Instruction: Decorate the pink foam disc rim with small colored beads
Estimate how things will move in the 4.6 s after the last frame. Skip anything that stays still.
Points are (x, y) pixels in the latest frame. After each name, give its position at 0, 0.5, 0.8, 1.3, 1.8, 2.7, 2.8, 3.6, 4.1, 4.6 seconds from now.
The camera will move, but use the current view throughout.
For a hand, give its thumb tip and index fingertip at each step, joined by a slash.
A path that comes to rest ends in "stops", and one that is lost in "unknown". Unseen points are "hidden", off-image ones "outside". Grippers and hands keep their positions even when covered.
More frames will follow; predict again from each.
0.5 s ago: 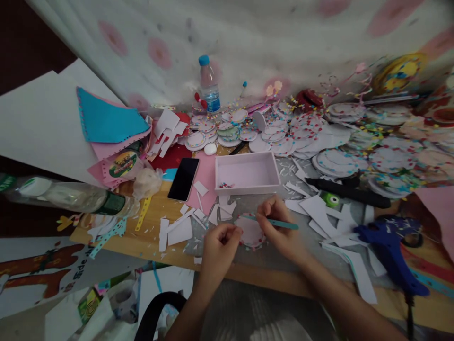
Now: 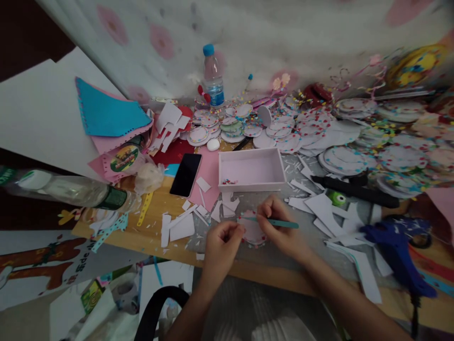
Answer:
teal tweezers: (275, 223) (276, 223) (276, 224) (276, 224) (276, 224) (279, 202) (278, 202) (270, 211) (279, 204) (289, 210)
pale pink foam disc with beaded rim: (253, 228) (253, 228) (253, 228) (253, 228) (253, 228) (253, 231) (254, 234) (257, 236) (250, 226) (243, 231)
left hand: (243, 225)/(245, 233) (244, 225)/(246, 233) (244, 225)/(246, 234) (244, 224)/(245, 233) (243, 224)/(244, 233) (240, 225)/(235, 238) (241, 230)/(236, 242) (246, 233)/(243, 247) (245, 227)/(238, 243) (234, 218)/(232, 231)
right hand: (258, 215)/(270, 219) (259, 216)/(271, 220) (259, 218)/(272, 221) (259, 217)/(272, 221) (259, 219)/(274, 222) (271, 199)/(265, 203) (273, 198)/(267, 205) (264, 207)/(262, 206) (276, 195)/(275, 197) (282, 191)/(285, 210)

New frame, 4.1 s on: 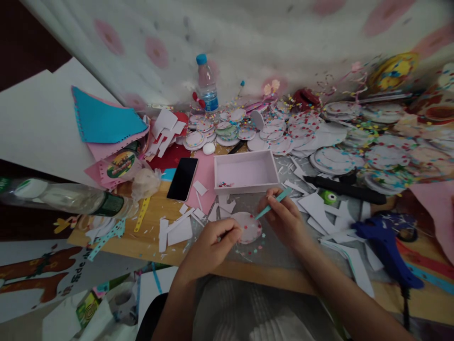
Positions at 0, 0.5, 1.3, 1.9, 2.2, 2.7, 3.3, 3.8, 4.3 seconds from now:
teal tweezers: (272, 205) (282, 210) (264, 221) (266, 223) (267, 224) (287, 213) (279, 208) (272, 197) (256, 193)
pale pink foam disc with beaded rim: (245, 227) (239, 233) stops
white rectangular bead box: (246, 171) (246, 171) (246, 171) (246, 171) (246, 171) (246, 171) (248, 177) (251, 183) (252, 183)
left hand: (241, 228)/(234, 245) (230, 220)/(229, 233) (226, 229)/(229, 234) (229, 229)/(232, 236) (231, 229)/(234, 236) (228, 226)/(232, 234) (221, 210)/(225, 193) (216, 213)/(225, 201) (215, 213)/(225, 201)
right hand: (269, 196)/(268, 198) (275, 192)/(279, 210) (248, 224)/(250, 227) (250, 225)/(254, 233) (250, 226)/(256, 234) (272, 208)/(266, 206) (271, 207)/(264, 199) (268, 187)/(262, 197) (246, 193)/(247, 190)

